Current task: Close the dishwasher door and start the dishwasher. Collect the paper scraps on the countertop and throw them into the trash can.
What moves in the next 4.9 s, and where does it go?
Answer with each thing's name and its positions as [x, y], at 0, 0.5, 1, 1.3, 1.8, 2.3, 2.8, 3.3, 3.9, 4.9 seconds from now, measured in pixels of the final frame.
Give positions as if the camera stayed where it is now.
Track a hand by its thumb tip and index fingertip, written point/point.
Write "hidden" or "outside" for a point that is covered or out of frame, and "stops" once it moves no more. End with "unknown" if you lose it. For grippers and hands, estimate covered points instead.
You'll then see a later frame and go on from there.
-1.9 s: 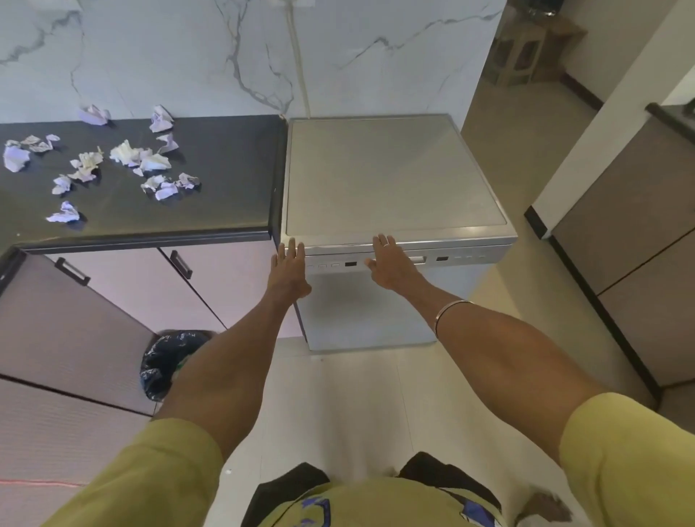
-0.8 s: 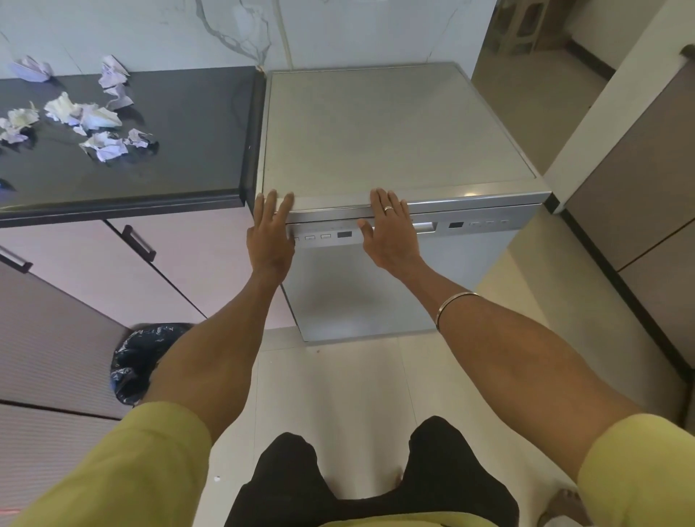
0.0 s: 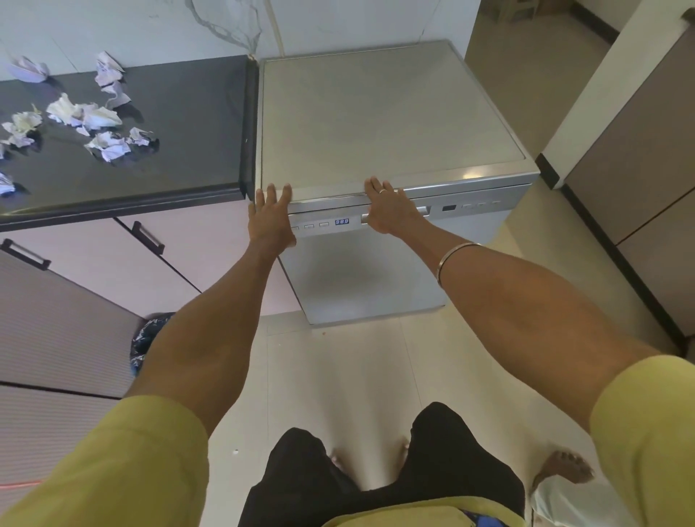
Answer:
bunch of crumpled paper scraps: [116, 143] [116, 143] [116, 143] [116, 143] [116, 143] [116, 143] [116, 143] [116, 143] [117, 145] [58, 152]
left hand: [291, 242]/[284, 188] [287, 207]/[281, 205] [289, 208]/[283, 202] [273, 212]/[269, 216] [231, 213]/[223, 196] [99, 218]/[103, 222] [11, 207]/[36, 218] [21, 155]/[33, 170] [103, 147]/[104, 123] [21, 131]/[44, 127]
right hand: [373, 208]/[372, 180] [396, 196]/[398, 183] [403, 184]/[401, 180] [392, 187]/[393, 181] [337, 188]/[338, 186] [209, 189]/[211, 186] [119, 155]/[132, 155] [112, 117]/[115, 123] [94, 138]/[119, 123] [31, 125]/[46, 123]

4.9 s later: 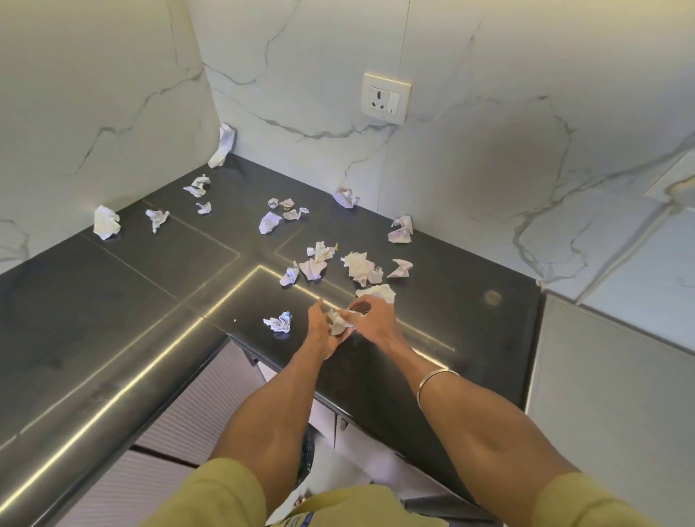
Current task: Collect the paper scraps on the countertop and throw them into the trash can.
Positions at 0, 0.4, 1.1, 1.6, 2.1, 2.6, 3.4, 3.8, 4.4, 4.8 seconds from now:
bunch of crumpled paper scraps: [337, 323] [331, 324] [246, 300] [240, 319] [288, 306] [333, 297] [329, 297] [281, 301] [246, 302] [253, 295]
wide white paper scrap: [378, 293] [378, 293] [378, 293] [378, 293] [378, 293] [378, 293] [349, 295] [280, 292] hidden hidden
left hand: [327, 303]/[344, 311] [332, 303]/[344, 313] [253, 283]/[263, 291] [233, 298]/[243, 309] [291, 287]/[300, 290] [337, 278]/[342, 286] [330, 277]/[334, 283] [280, 283]/[284, 292] [241, 285]/[250, 287] [255, 278]/[258, 283]
right hand: [340, 314]/[349, 312] [341, 306]/[332, 321] [293, 312]/[294, 293] [287, 333]/[275, 326] [294, 297]/[287, 294] [334, 287]/[335, 271] [355, 296]/[345, 290] [286, 289]/[276, 284] [251, 297]/[242, 292] [252, 279]/[245, 271]

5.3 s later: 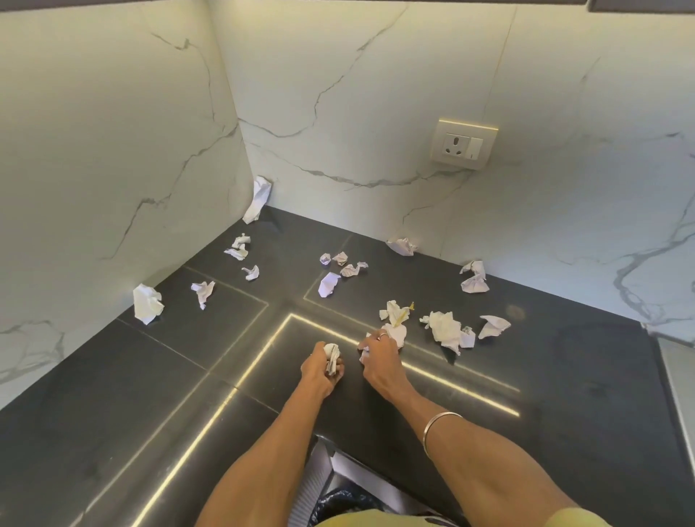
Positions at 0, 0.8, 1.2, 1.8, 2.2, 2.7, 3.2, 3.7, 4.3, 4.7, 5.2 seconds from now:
bunch of crumpled paper scraps: [331, 358] [339, 353] [336, 359] [352, 356] [366, 352] [366, 354] [364, 358] [362, 362] [362, 367] [361, 344] [346, 336]
small lavender paper scrap: [365, 351] [336, 346] hidden hidden hidden hidden hidden hidden hidden hidden hidden
pinkish paper scrap: [396, 334] [396, 334] [396, 334] [396, 334] [389, 337] [388, 355] [381, 357] [380, 341] [364, 350] hidden hidden
left hand: [329, 347]/[335, 352] [333, 344]/[342, 342] [332, 348]/[342, 348] [348, 344]/[355, 347] [360, 332]/[367, 340] [358, 332]/[368, 341] [358, 334]/[370, 342] [356, 338]/[370, 347] [361, 343]/[371, 353] [361, 328]/[365, 338] [350, 327]/[352, 331]
right hand: [370, 361]/[362, 357] [341, 350]/[336, 342] [336, 370]/[345, 357] [374, 351]/[365, 349] [387, 354]/[392, 330] [402, 347]/[398, 336] [384, 366]/[379, 349] [391, 338]/[389, 334] [366, 354]/[371, 349] [400, 332]/[387, 311] [384, 321]/[381, 307]

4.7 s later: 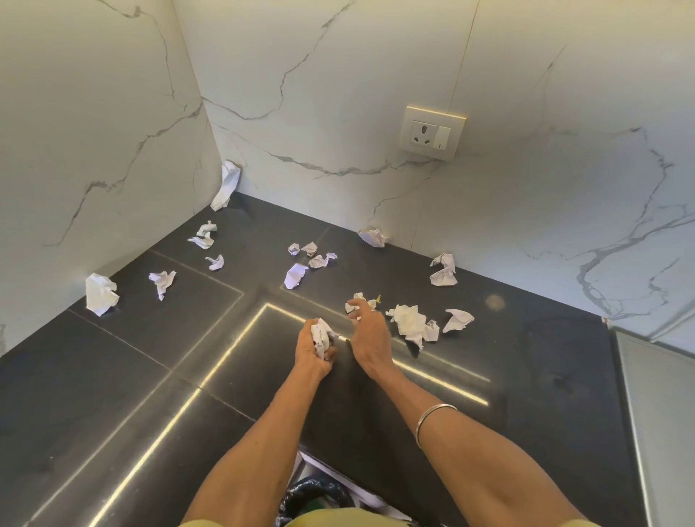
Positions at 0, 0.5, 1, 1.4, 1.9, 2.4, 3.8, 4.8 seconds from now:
bunch of crumpled paper scraps: [321, 338] [307, 331] [312, 333] [315, 331] [317, 333] [307, 347] [294, 488] outside
crumpled yellowish paper scrap: [362, 303] [352, 304] [350, 312] [324, 312] hidden hidden hidden hidden
left hand: [323, 322]/[326, 332] [312, 321]/[313, 325] [313, 320]/[318, 326] [315, 320]/[318, 322] [313, 323]/[325, 332] [311, 336]/[315, 342] [286, 487]/[303, 489] outside
right hand: [361, 326]/[349, 305] [348, 315]/[346, 300] [357, 317]/[352, 322] [322, 312]/[321, 305] [321, 340]/[321, 347] [330, 334]/[324, 346] [307, 493]/[288, 493] outside

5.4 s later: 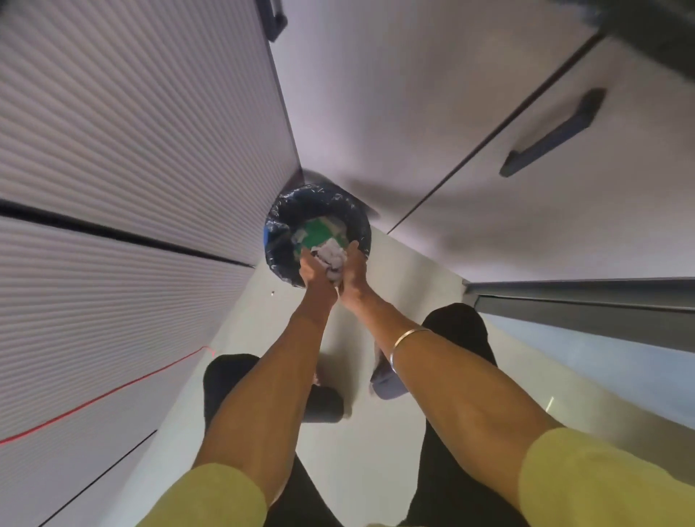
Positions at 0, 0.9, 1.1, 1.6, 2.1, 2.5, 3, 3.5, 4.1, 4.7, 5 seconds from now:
bunch of crumpled paper scraps: [330, 256] [322, 235] [322, 235] [322, 235] [322, 235] [322, 235] [322, 235] [322, 235] [322, 235] hidden hidden
left hand: [324, 252]/[311, 253] [292, 222]/[325, 249] [289, 208]/[312, 245] [307, 231]/[298, 251] [249, 62]/[249, 118] unknown
right hand: [347, 236]/[328, 251] [398, 236]/[369, 252] [391, 214]/[370, 244] [444, 222]/[420, 194] [431, 58]/[423, 101] unknown

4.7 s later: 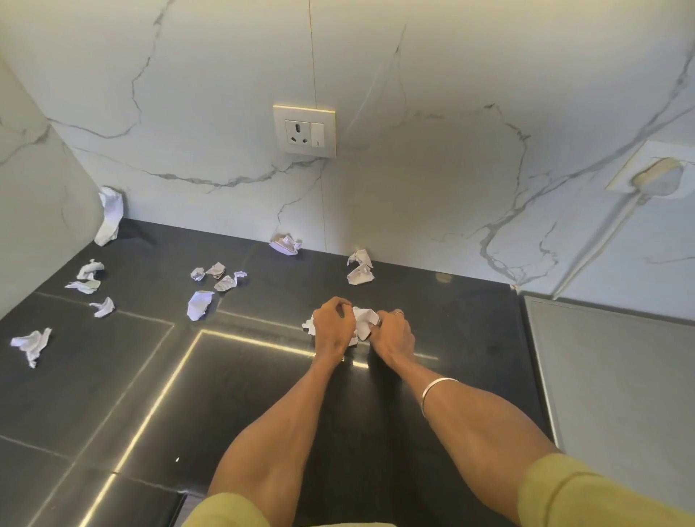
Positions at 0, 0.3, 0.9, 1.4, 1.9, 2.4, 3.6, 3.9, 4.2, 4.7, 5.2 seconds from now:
curled pale paper scrap: [366, 319] [373, 311] [283, 335] [308, 348] [301, 353] hidden hidden hidden hidden hidden hidden
small pale pink paper scrap: [350, 336] [350, 336] [350, 336] [351, 339] [299, 337] [289, 343] hidden hidden hidden hidden hidden
crumpled cream paper scrap: [311, 325] [311, 325] [311, 325] [311, 325] [311, 325] [311, 325] [298, 336] [296, 338] [300, 334] [303, 338] [282, 342]
flat pinkish-white paper scrap: [333, 342] [333, 342] [333, 342] [333, 342] [333, 342] [333, 342] [333, 342] [333, 342] [333, 342] [335, 350] [299, 349]
left hand: [346, 306]/[354, 309] [360, 301]/[362, 298] [295, 331]/[289, 331] [304, 343]/[305, 336] [299, 338]/[305, 331] [282, 337]/[292, 338] [284, 333]/[295, 337] [290, 324]/[301, 330] [299, 326]/[300, 335] stops
right hand: [373, 324]/[374, 328] [379, 315]/[377, 317] [356, 320]/[348, 316] [349, 346]/[352, 336] [298, 339]/[302, 336] [302, 360]/[286, 350] [307, 344]/[302, 347] [305, 350]/[300, 342] [305, 349]/[307, 331] [337, 344]/[336, 328] [299, 335]/[301, 330]

